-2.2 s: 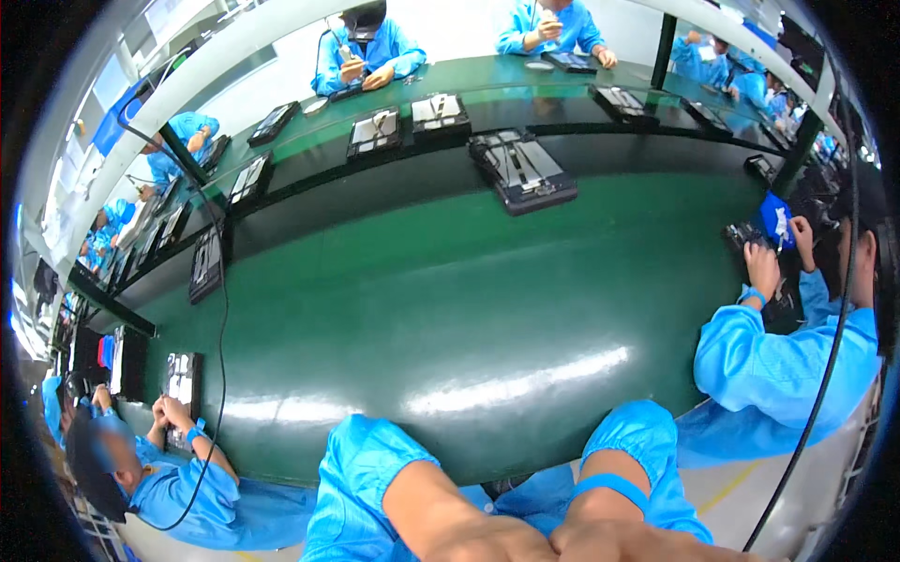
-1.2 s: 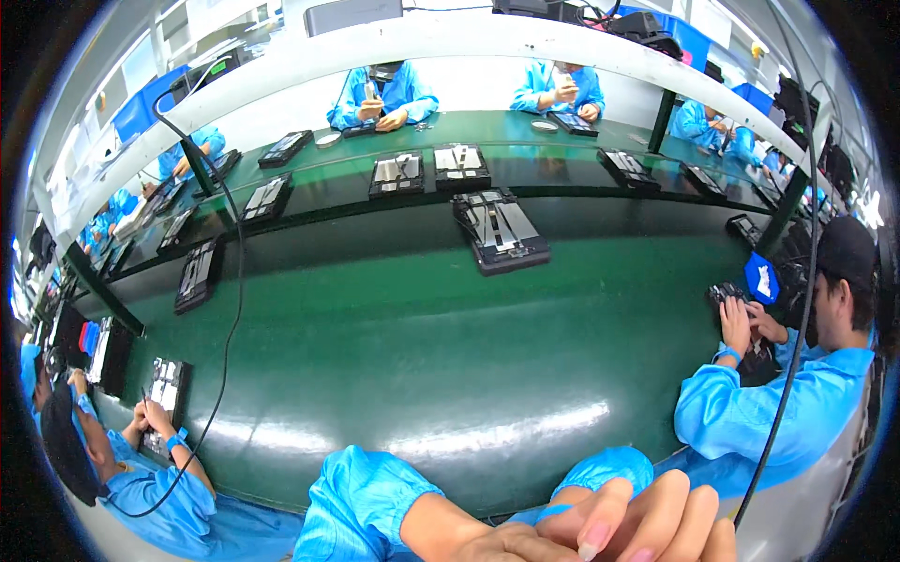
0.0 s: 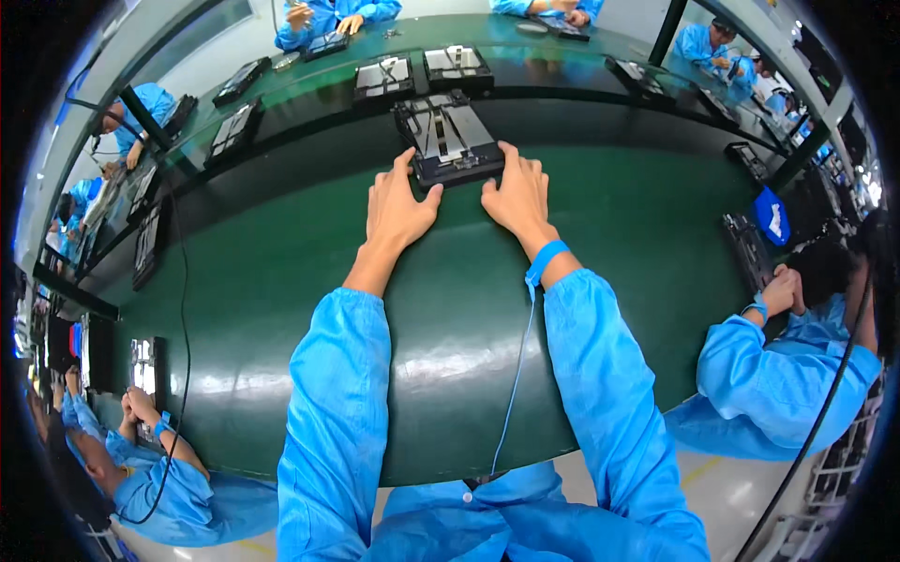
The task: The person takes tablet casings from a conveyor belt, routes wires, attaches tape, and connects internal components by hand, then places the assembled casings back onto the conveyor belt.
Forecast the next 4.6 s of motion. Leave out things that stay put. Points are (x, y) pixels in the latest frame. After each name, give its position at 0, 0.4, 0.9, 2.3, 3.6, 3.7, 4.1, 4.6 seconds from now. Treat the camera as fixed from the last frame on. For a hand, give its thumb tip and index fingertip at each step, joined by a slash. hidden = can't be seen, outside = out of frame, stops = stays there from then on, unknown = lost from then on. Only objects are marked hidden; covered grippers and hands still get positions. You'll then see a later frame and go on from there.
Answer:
open black tablet casing with silver panel: (447, 139) (438, 152) (455, 304) (495, 415) (495, 419) (495, 419) (493, 418) (488, 417)
left hand: (430, 191)/(406, 151) (425, 200)/(411, 165) (414, 388)/(425, 366) (418, 398)/(453, 329) (429, 399)/(459, 329) (432, 399)/(456, 330) (429, 393)/(454, 329) (433, 391)/(454, 329)
right hand: (492, 184)/(503, 147) (475, 190)/(476, 159) (538, 318)/(513, 306) (481, 365)/(484, 348) (481, 348)/(485, 344) (481, 349)/(484, 343) (478, 360)/(468, 347) (471, 368)/(459, 328)

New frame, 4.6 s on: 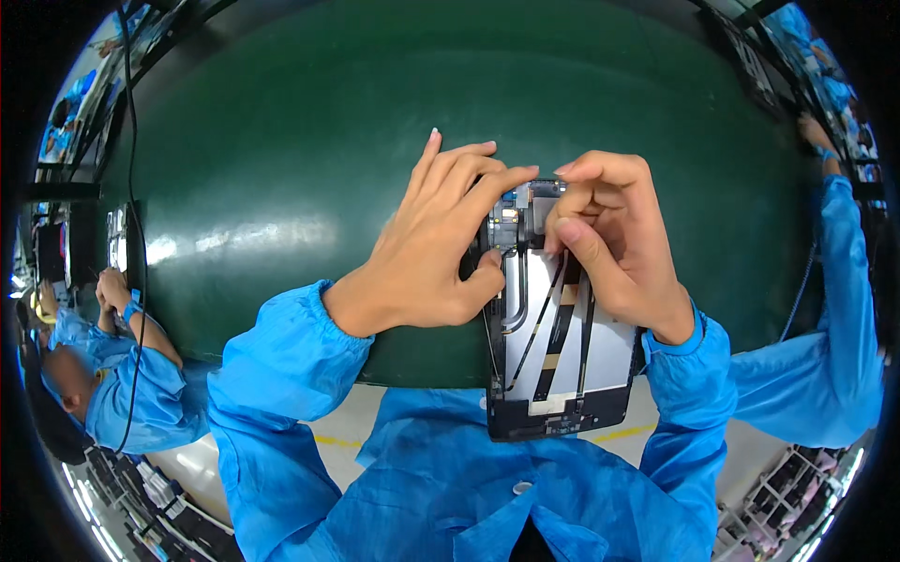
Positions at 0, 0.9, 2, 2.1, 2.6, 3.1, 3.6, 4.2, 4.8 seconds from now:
left hand: (480, 257)/(530, 175) (481, 258)/(524, 185) (512, 326)/(499, 262) (513, 326)/(499, 262) (483, 292)/(495, 259) (510, 293)/(537, 266) (549, 341)/(587, 303) (544, 327)/(605, 287) (575, 341)/(603, 293)
right hand: (554, 234)/(552, 172) (551, 245)/(546, 188) (573, 245)/(577, 213) (582, 242)/(586, 211) (610, 260)/(631, 253) (613, 258)/(639, 230) (616, 252)/(636, 226) (610, 255)/(627, 231) (623, 263)/(627, 242)

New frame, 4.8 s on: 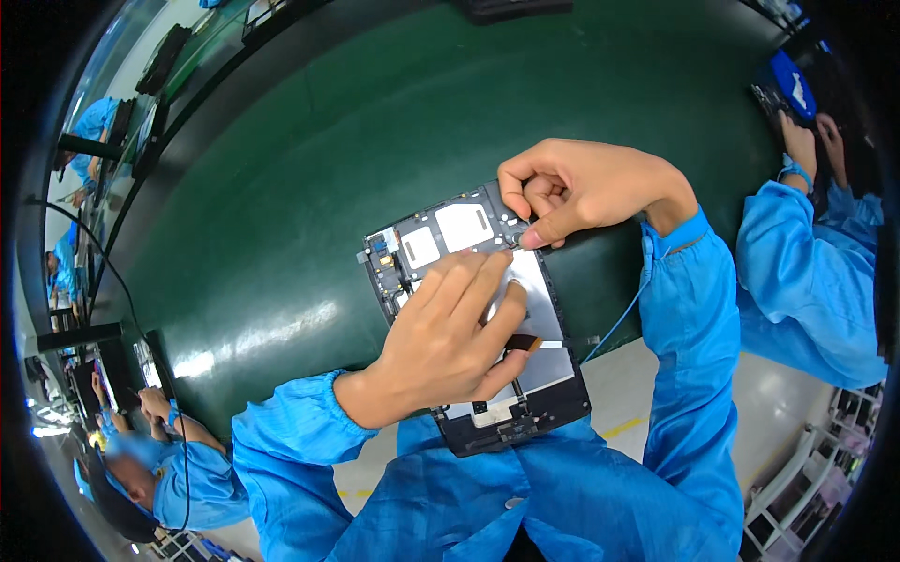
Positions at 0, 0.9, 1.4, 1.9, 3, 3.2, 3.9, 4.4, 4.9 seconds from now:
left hand: (515, 343)/(518, 289) (498, 345)/(523, 282) (494, 351)/(513, 276) (497, 345)/(510, 278) (500, 336)/(511, 270) (499, 337)/(512, 273) (503, 339)/(514, 274) (509, 337)/(513, 273) (486, 337)/(487, 287)
right hand: (531, 251)/(531, 228) (482, 220)/(485, 210) (468, 221)/(465, 215) (454, 226)/(445, 216) (522, 244)/(457, 196) (524, 246)/(461, 197) (527, 245)/(464, 200) (528, 247)/(464, 200) (516, 246)/(457, 202)

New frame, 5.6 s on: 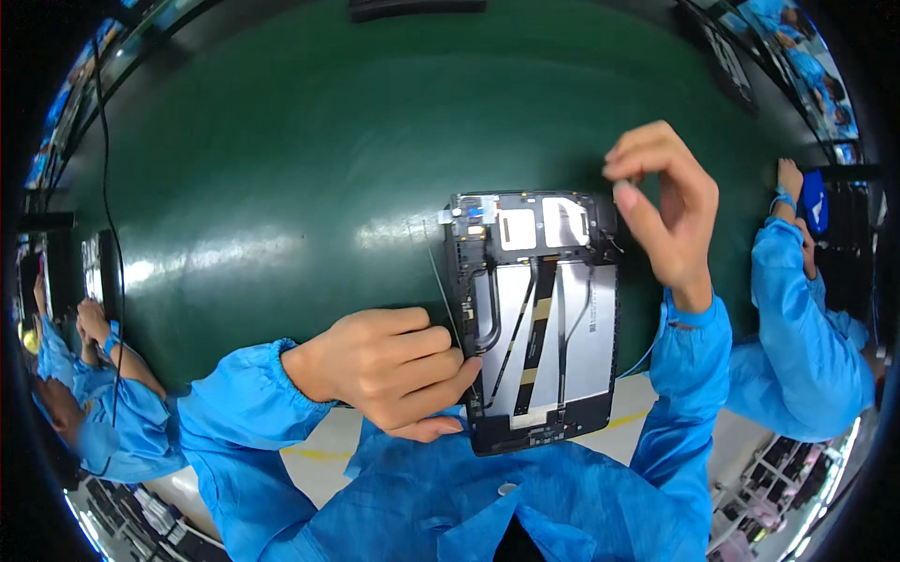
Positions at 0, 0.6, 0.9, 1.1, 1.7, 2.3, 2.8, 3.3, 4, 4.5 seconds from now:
left hand: (453, 416)/(464, 361) (453, 306)/(449, 272) (445, 303)/(446, 261) (438, 288)/(435, 237) (449, 318)/(428, 296) (461, 387)/(469, 383) (441, 404)/(457, 390) (442, 369)/(460, 347) (437, 353)/(453, 339) (449, 366)/(461, 340)
right hand: (617, 195)/(609, 173) (593, 211)/(586, 191) (656, 154)/(650, 129) (645, 144)/(639, 119) (592, 244)/(576, 215) (530, 313)/(528, 317) (507, 275)/(499, 281) (500, 279)/(496, 282) (495, 279)/(491, 278) (484, 272)/(485, 275)

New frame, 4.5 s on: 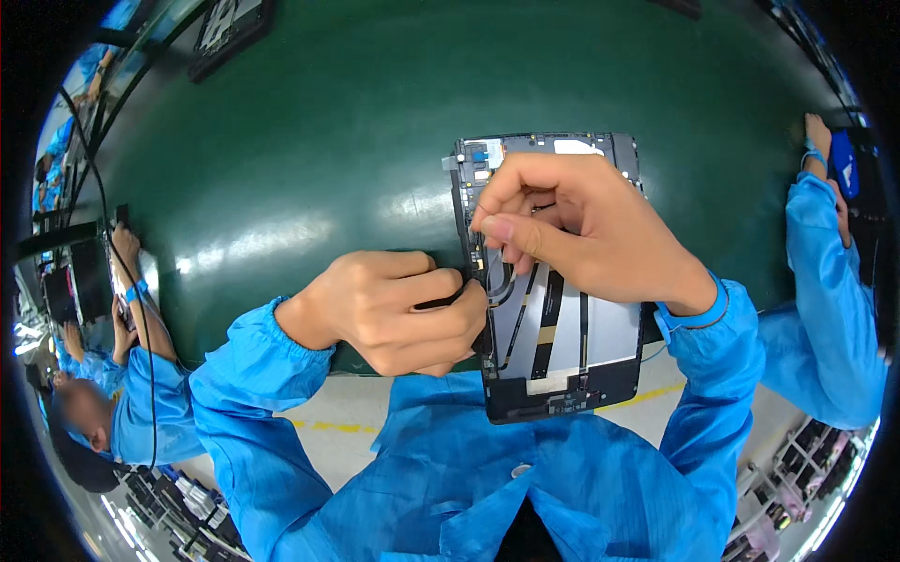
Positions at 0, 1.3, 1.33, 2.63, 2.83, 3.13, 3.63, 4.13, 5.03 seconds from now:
open black tablet casing with silver panel: (551, 278) (582, 272) (585, 272) (562, 269) (565, 271) (545, 269) (517, 229) (345, 38) outside
open black tablet casing with silver panel: (679, 7) (679, 7) (679, 7) (679, 7) (679, 7) (679, 7) (679, 7) outside outside
left hand: (462, 332)/(472, 303) (442, 266)/(456, 236) (440, 265)/(455, 235) (437, 247)/(464, 223) (436, 251)/(460, 224) (500, 426)/(550, 393) (503, 387)/(567, 323) (392, 173)/(400, 83) (247, 41)/(251, 18)
right hand: (486, 227)/(489, 231) (475, 193)/(476, 186) (474, 191)/(475, 184) (478, 168)/(459, 111) (535, 102)/(540, 37) (616, 30)/outside outside outside outside

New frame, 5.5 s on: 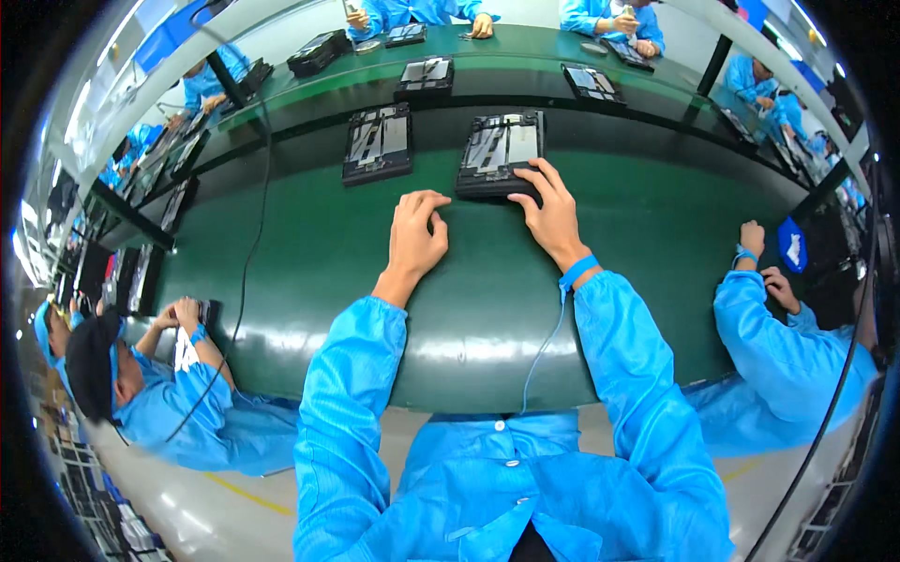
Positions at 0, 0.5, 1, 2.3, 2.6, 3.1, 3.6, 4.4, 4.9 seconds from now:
open black tablet casing with silver panel: (501, 155) (516, 253) (536, 352) (540, 355) (542, 352) (546, 352) (545, 354) (542, 346) (545, 343)
left hand: (434, 216)/(444, 201) (492, 231)/(486, 210) (511, 349)/(504, 325) (497, 340)/(524, 275) (498, 339)/(531, 277) (489, 343)/(526, 270) (488, 341)/(528, 274) (488, 329)/(504, 296) (487, 342)/(508, 325)
right hand: (518, 193)/(520, 172) (554, 307)/(544, 296) (600, 270)/(586, 251) (529, 309)/(535, 299) (529, 306)/(536, 296) (530, 313)/(541, 306) (533, 315)/(544, 308) (549, 330)/(550, 322) (548, 338)/(550, 330)

